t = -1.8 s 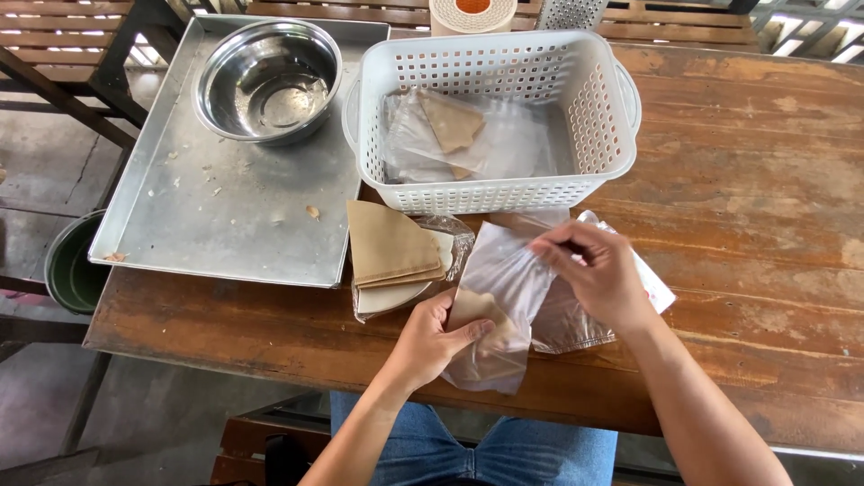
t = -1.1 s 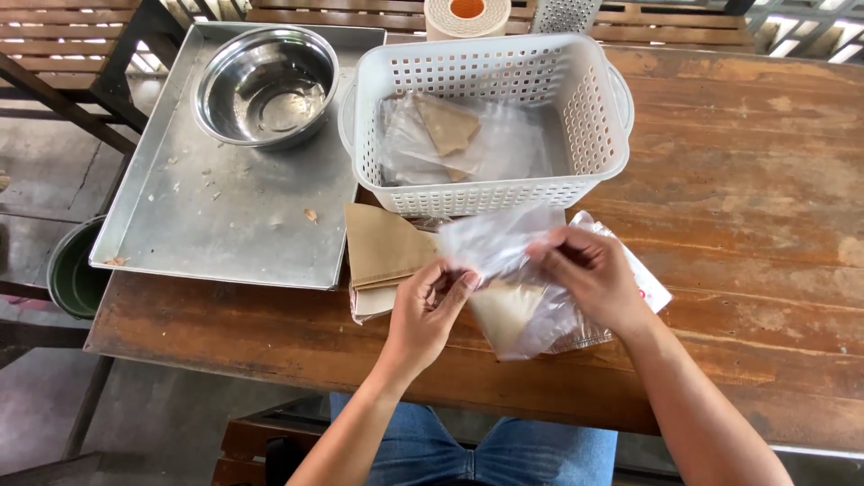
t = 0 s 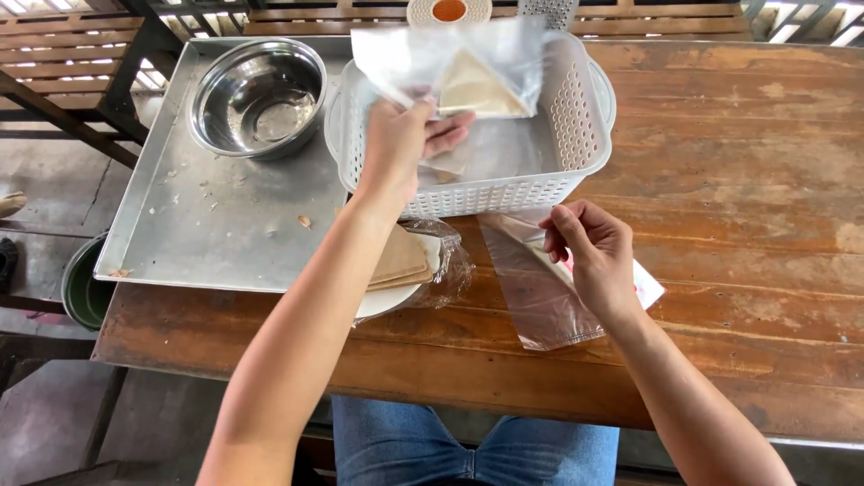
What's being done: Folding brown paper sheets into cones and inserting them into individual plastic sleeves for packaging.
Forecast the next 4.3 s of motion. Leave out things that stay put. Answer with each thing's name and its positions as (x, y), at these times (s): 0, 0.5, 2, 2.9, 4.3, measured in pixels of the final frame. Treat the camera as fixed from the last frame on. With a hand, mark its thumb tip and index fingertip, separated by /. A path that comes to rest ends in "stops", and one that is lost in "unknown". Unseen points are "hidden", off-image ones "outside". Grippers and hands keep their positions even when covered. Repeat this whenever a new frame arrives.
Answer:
clear plastic sleeve with folded brown paper cone: (452, 70) (491, 135) (481, 128) (462, 168) (490, 143)
left hand: (436, 105)/(445, 102) (407, 111)/(396, 91) (430, 93)/(436, 81) (499, 121)/(518, 110) (466, 154)/(465, 136)
right hand: (559, 212)/(543, 230) (546, 214)/(534, 233) (498, 258)/(498, 265) (493, 268)/(490, 266) (487, 271)/(489, 270)

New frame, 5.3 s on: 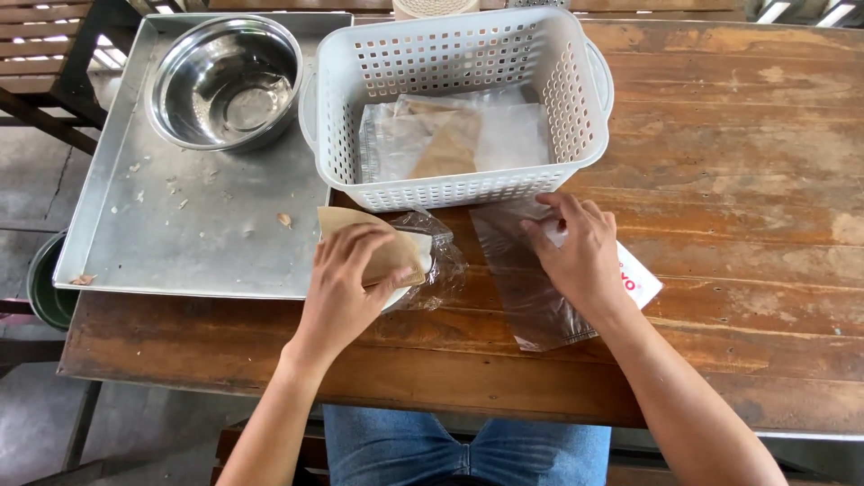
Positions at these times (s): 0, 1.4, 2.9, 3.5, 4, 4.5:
clear plastic sleeve: (531, 277) (470, 323) (478, 305) stops
left hand: (408, 269)/(393, 237) (468, 317)/(458, 265) (413, 278)/(402, 240) (401, 271)/(392, 250) (406, 274)/(398, 253) (405, 275)/(400, 258)
right hand: (523, 227)/(538, 200) (494, 274)/(491, 227) (511, 236)/(519, 202) (511, 233)/(514, 205) (511, 235)/(507, 212) (510, 236)/(504, 216)

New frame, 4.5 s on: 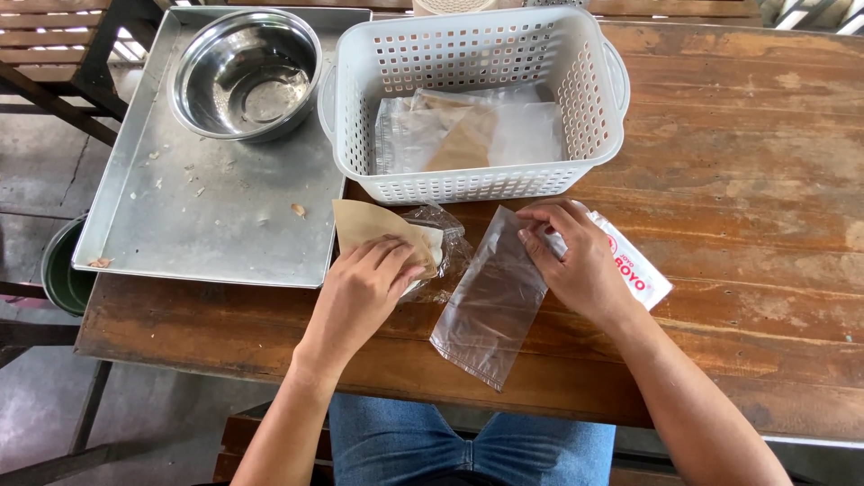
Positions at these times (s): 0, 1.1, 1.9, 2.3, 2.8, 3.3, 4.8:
brown paper sheet: (373, 225) (373, 225) (373, 225) (373, 225) (375, 231) (444, 255) (483, 249)
left hand: (419, 268)/(415, 251) (429, 268)/(418, 255) (416, 277)/(407, 251) (420, 281)/(425, 254) (402, 265)/(403, 262) (403, 238)/(413, 240) (456, 285)/(461, 265)
right hand: (524, 233)/(519, 212) (523, 234)/(517, 220) (520, 236)/(512, 225) (519, 237)/(512, 225) (517, 241)/(509, 227) (490, 278)/(476, 250) (521, 267)/(507, 232)

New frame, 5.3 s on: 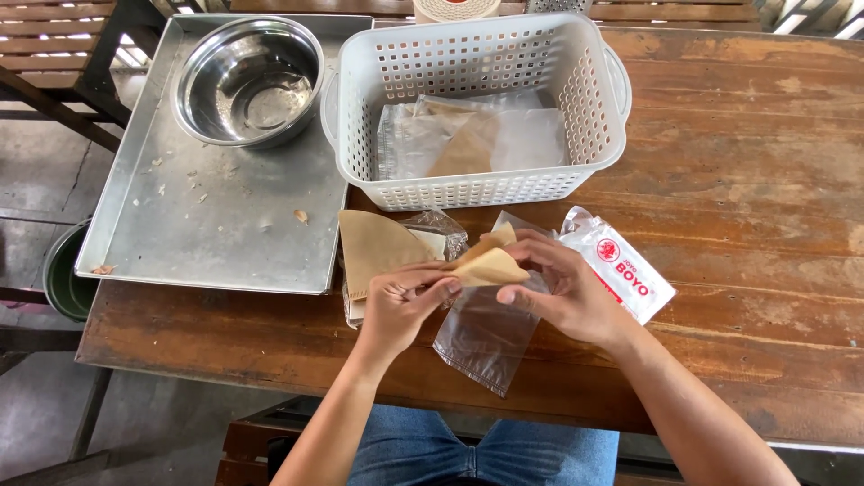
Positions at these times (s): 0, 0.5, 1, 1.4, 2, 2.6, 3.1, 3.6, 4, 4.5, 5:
brown paper sheet: (489, 262) (490, 263) (491, 270) (493, 268) (496, 268) (497, 270) (503, 277) (503, 275) (496, 276) (479, 256) (477, 253)
left hand: (462, 286)/(458, 275) (456, 283)/(442, 277) (461, 281)/(445, 255) (453, 276)/(437, 236) (449, 275)/(435, 237) (448, 278)/(450, 245) (481, 280)/(488, 283) (464, 281)/(480, 280) (478, 280)/(486, 283) (461, 262)/(471, 276) (458, 266)/(467, 282)
right hand: (492, 292)/(489, 268) (495, 276)/(501, 273) (501, 261)/(506, 254) (503, 260)/(514, 249) (506, 261)/(513, 234) (508, 258)/(512, 243) (509, 254)/(508, 255) (512, 247)/(508, 248) (495, 281)/(499, 250) (521, 245)/(517, 259) (474, 289)/(480, 306)

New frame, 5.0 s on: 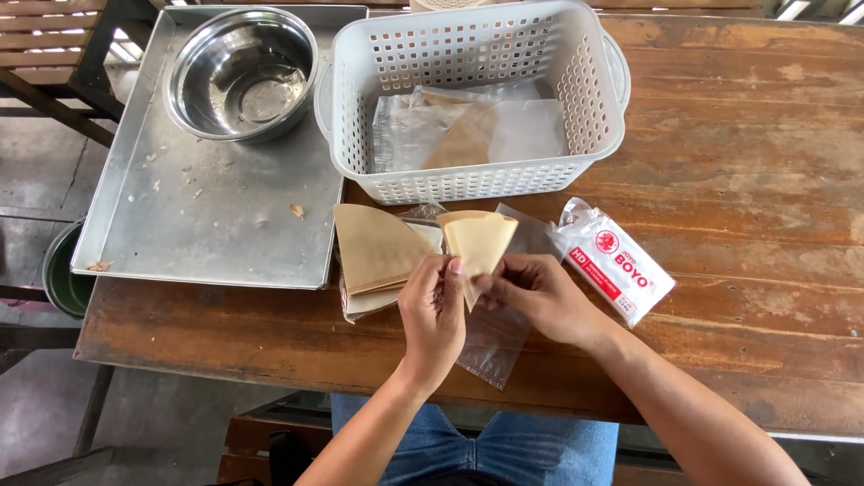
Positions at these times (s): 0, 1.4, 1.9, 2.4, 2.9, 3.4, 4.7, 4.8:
clear plastic sleeve: (499, 311) (499, 311) (499, 311) (521, 297) (516, 308) (492, 327) stops
brown paper sheet: (475, 247) (488, 255) (549, 209) (537, 233) (549, 228) (566, 204) (499, 250) (497, 249)
left hand: (456, 260)/(466, 276) (471, 262)/(476, 278) (519, 299)/(510, 264) (513, 306)/(510, 293) (520, 269)/(501, 211) (498, 264)/(501, 255) (492, 251)/(499, 273) (490, 244)/(497, 275)
right hand: (473, 284)/(479, 300) (518, 240)/(529, 254) (562, 209)/(565, 221) (551, 228)/(563, 240) (547, 216)/(556, 236) (588, 196)/(590, 206) (523, 237)/(512, 218) (523, 240)/(526, 218)

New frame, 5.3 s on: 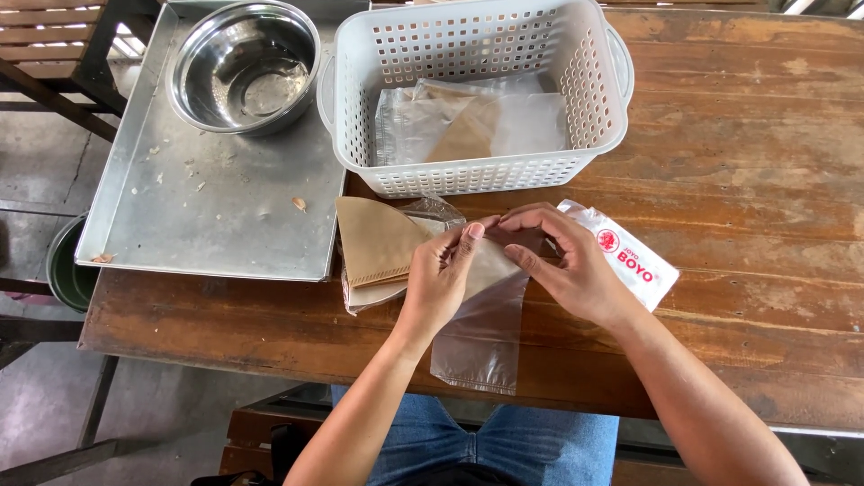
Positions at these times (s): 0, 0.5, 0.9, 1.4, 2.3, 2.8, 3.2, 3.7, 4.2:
clear plastic sleeve: (482, 311) (474, 307) (501, 273) (487, 274) (508, 267) (477, 249) (469, 257) (488, 301) (478, 301)
brown paper sheet: (487, 265) (469, 314) (493, 280) (479, 295) (493, 276) (473, 284) (464, 296) (472, 330) (461, 329)
left hand: (478, 225)/(496, 219) (486, 223)/(511, 216) (499, 305)/(498, 273) (476, 234)/(499, 264) (509, 314)/(504, 288) (471, 251)/(473, 259) (496, 257)/(489, 260) (506, 329)/(501, 324) (495, 317)/(492, 316)
right hand: (505, 247)/(499, 228) (487, 294)/(489, 285) (521, 245)/(518, 239) (506, 280)/(499, 252) (522, 244)/(527, 216) (506, 267)/(515, 273) (501, 288)/(510, 275) (552, 210)/(545, 224) (547, 217)/(544, 235)

